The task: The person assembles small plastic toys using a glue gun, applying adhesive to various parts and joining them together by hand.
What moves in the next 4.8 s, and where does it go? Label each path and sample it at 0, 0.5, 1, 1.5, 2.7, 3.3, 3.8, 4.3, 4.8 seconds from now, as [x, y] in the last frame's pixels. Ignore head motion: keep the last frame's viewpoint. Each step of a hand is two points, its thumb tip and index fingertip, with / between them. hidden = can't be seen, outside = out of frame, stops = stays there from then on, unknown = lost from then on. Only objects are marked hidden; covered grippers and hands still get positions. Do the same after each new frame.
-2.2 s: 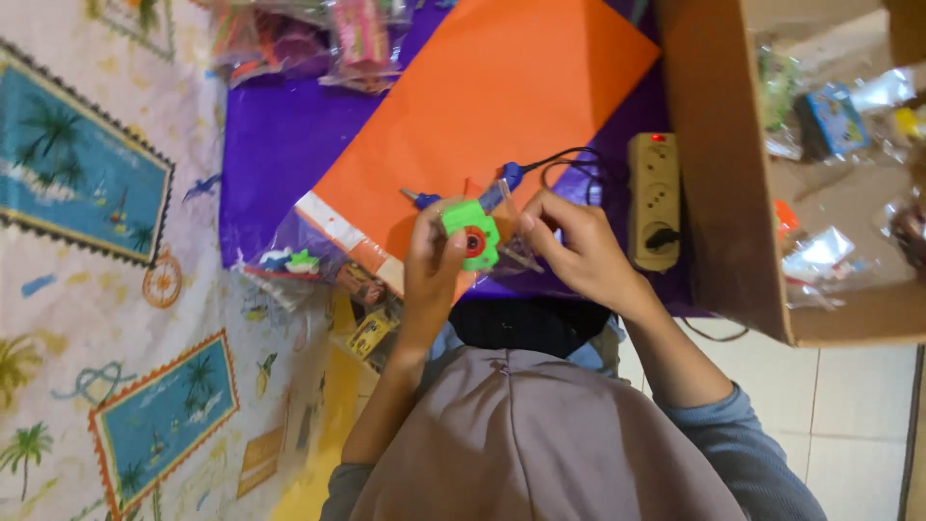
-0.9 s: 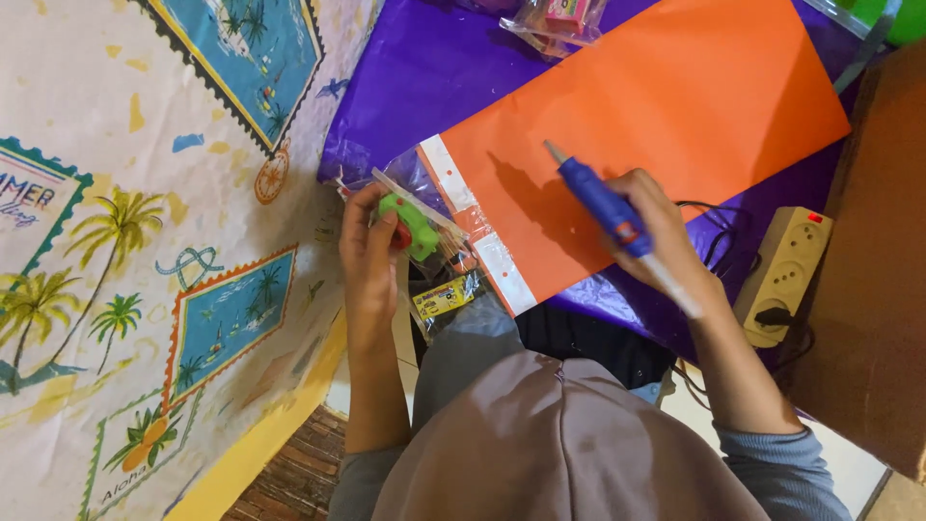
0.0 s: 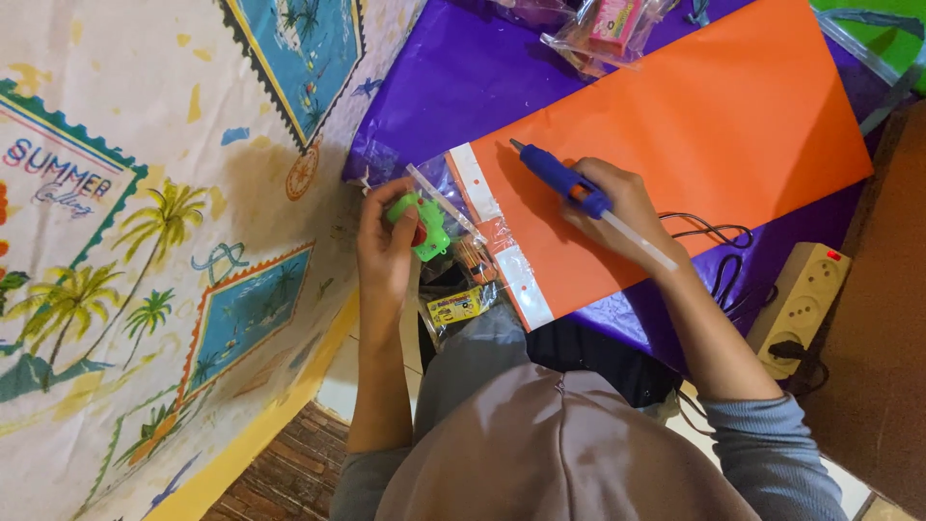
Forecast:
blue hot glue gun: [563, 179] [546, 170] [539, 171] [537, 172] [540, 172] [537, 177] [537, 182] [546, 176] [538, 162]
left hand: [414, 212]/[410, 187] [410, 204]/[406, 178] [419, 205]/[410, 178] [420, 207]/[412, 183] [436, 205]/[426, 174] stops
right hand: [555, 206]/[567, 189] [556, 191]/[561, 176] [552, 190]/[556, 173] [546, 203]/[551, 176] [541, 203]/[551, 176] [552, 208]/[551, 178] [557, 210]/[553, 185] [548, 202]/[556, 187] [536, 184]/[559, 176]

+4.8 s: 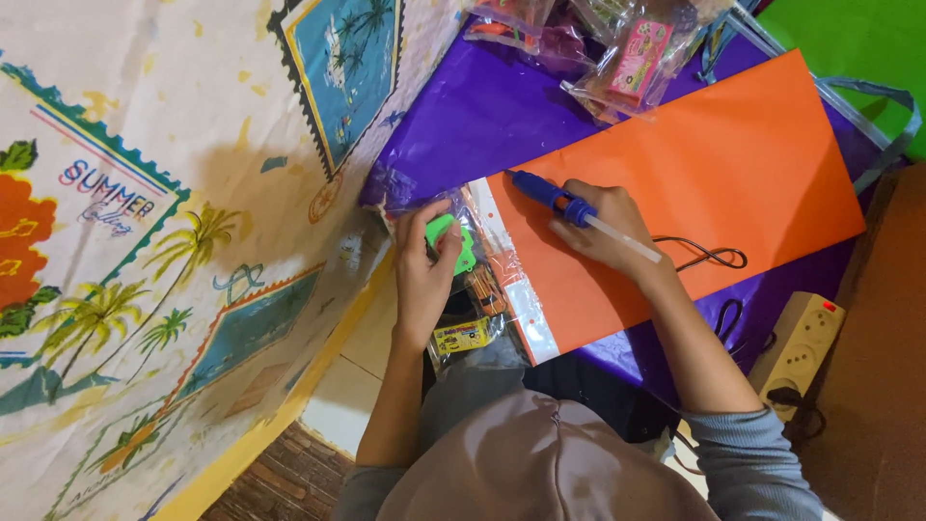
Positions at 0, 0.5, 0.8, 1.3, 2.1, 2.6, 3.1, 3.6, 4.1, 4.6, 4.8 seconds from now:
left hand: [457, 227]/[447, 200] [457, 226]/[448, 200] [436, 218]/[446, 196] [444, 219]/[447, 194] stops
right hand: [548, 217]/[571, 211] [549, 217]/[574, 214] [548, 216]/[576, 216] [550, 221]/[578, 219] [555, 229]/[580, 225] [552, 228]/[579, 226] [556, 231]/[581, 230] [561, 237]/[576, 229] [572, 230]/[572, 220] [554, 226]/[578, 223] [548, 225]/[579, 224]

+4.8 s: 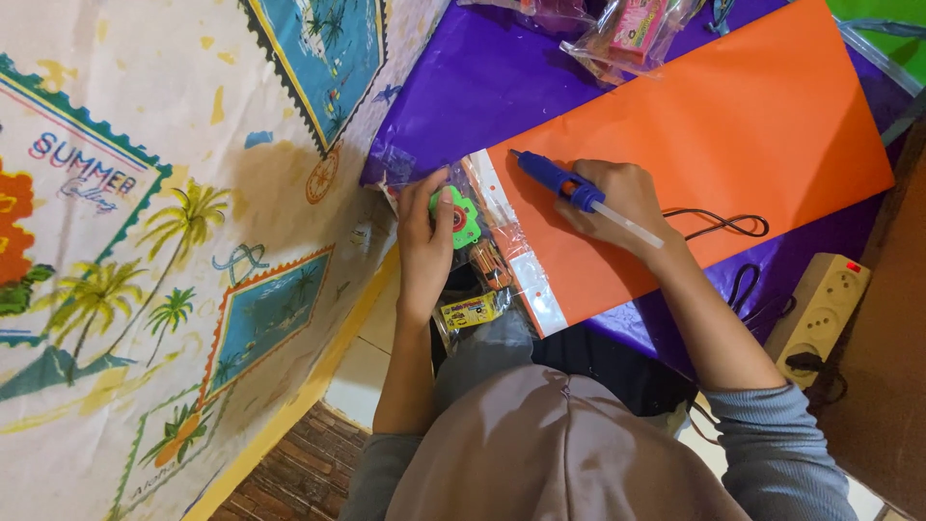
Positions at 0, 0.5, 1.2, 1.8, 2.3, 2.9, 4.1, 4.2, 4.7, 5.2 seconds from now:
green toy in clear plastic bag: [460, 219] [460, 217] [460, 218] [461, 219] [482, 186] [503, 187] [503, 196] [505, 197] [510, 191] [500, 177]
blue hot glue gun: [557, 179] [556, 178] [559, 185] [553, 209] [610, 149] [549, 145] [531, 147] stops
left hand: [445, 194]/[447, 169] [446, 193]/[448, 168] [448, 193]/[448, 169] [447, 195]/[446, 169] [478, 165]/[474, 149] [497, 158]/[500, 139] [500, 166]/[501, 154] [499, 165]/[498, 156] [502, 165]/[503, 152] [508, 179]/[503, 157]
right hand: [553, 198]/[585, 194] [553, 195]/[583, 193] [559, 202]/[587, 200] [572, 221]/[576, 198] [577, 185]/[591, 179] [530, 177]/[534, 173] stops

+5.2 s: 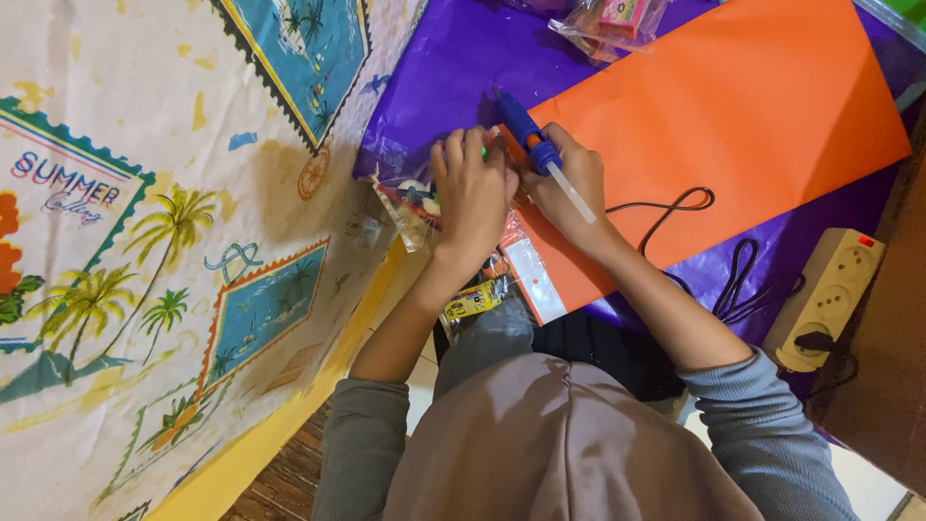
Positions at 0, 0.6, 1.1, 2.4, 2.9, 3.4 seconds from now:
green toy in clear plastic bag: [495, 165] [506, 179] [510, 178] [503, 182] [502, 176] [489, 160]
blue hot glue gun: [527, 133] [570, 127] [576, 154] [567, 128] [573, 114] [591, 173]
left hand: [503, 167]/[498, 145] [506, 163]/[504, 142] [519, 167]/[506, 141] [522, 193]/[509, 146] [515, 185]/[507, 151] [506, 163]/[498, 149]
right hand: [528, 167]/[533, 155] [548, 155]/[551, 161] [555, 181]/[560, 177] [533, 177]/[537, 169] [545, 148]/[551, 164] [587, 199]/[597, 195]

